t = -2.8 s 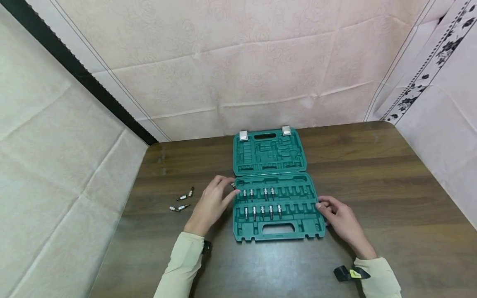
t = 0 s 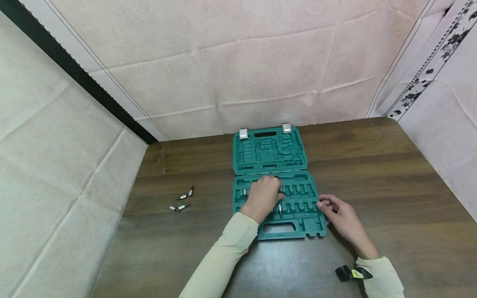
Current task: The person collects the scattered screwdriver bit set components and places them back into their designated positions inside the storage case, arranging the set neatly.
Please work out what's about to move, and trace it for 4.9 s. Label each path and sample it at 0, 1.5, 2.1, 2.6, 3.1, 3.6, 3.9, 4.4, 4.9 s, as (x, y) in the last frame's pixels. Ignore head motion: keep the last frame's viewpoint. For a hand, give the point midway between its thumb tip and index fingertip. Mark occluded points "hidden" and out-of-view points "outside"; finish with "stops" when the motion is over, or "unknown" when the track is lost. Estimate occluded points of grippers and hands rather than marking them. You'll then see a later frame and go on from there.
silver socket with dark bit: (183, 206) (183, 206) (183, 206) (183, 206) (183, 208) (185, 209) (187, 209) (192, 205) (200, 206)
left hand: (282, 195) (258, 189) (215, 190) (186, 204) (185, 209) (184, 209) (187, 210) (191, 206) (199, 207)

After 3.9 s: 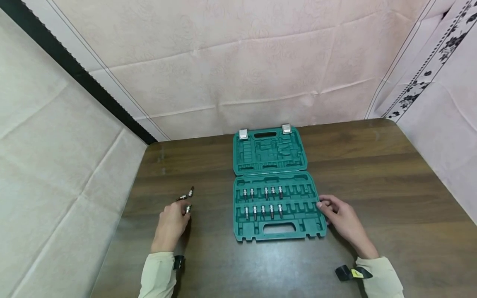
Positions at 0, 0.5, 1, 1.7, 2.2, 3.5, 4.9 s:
silver socket with dark bit: (188, 209) (193, 205) (201, 206) (216, 205) (229, 210) (239, 212) (238, 213)
left hand: (187, 210) (192, 206) (200, 208) (217, 208) (230, 212) (239, 214) (235, 211)

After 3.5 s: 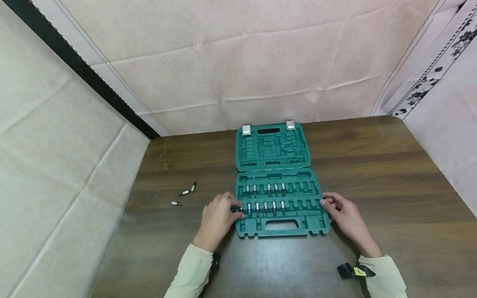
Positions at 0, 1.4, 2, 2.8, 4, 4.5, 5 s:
silver socket with dark bit: (193, 187) (193, 187) (193, 188) (196, 187) (213, 193) (227, 189) (246, 186)
left hand: (241, 210) (237, 207) (198, 187) (194, 188) (213, 195) (229, 190) (247, 188)

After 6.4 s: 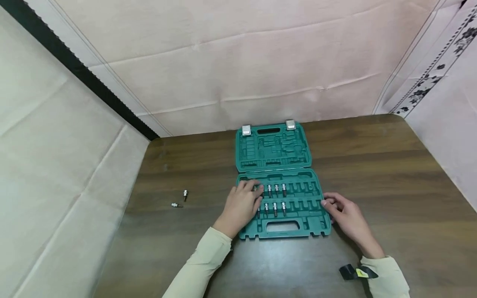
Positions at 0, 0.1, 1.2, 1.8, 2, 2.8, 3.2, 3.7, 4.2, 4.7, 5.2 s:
silver socket with dark bit: (186, 195) (186, 195) (185, 194) (187, 194) (192, 194) (209, 193) (221, 193) (233, 193) (241, 193) stops
left hand: (261, 192) (260, 192) (187, 194) (189, 196) (194, 195) (211, 193) (223, 194) (234, 193) (240, 194) stops

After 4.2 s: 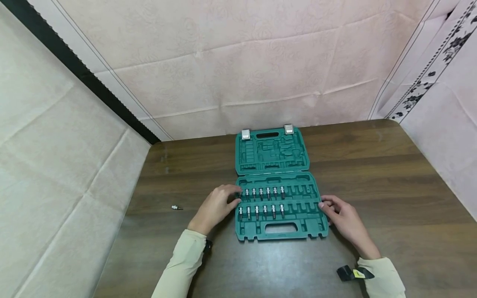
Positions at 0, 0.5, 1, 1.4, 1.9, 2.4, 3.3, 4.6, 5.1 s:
silver socket with dark bit: (176, 207) (176, 207) (176, 207) (176, 207) (176, 207) (176, 207) hidden (179, 207) (185, 205)
left hand: (240, 196) (241, 196) (241, 196) (241, 197) (241, 197) (241, 197) (204, 197) (177, 209) (184, 208)

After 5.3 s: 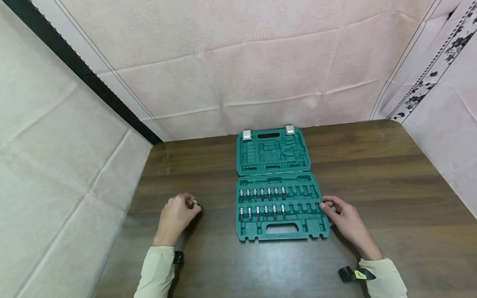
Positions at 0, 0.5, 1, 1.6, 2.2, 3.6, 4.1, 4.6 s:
silver socket with dark bit: (195, 202) (212, 197) (228, 194) (249, 194) (260, 192) (291, 191) (291, 191) hidden
left hand: (193, 205) (210, 200) (225, 195) (246, 193) (258, 191) (284, 191) (289, 187) (290, 191)

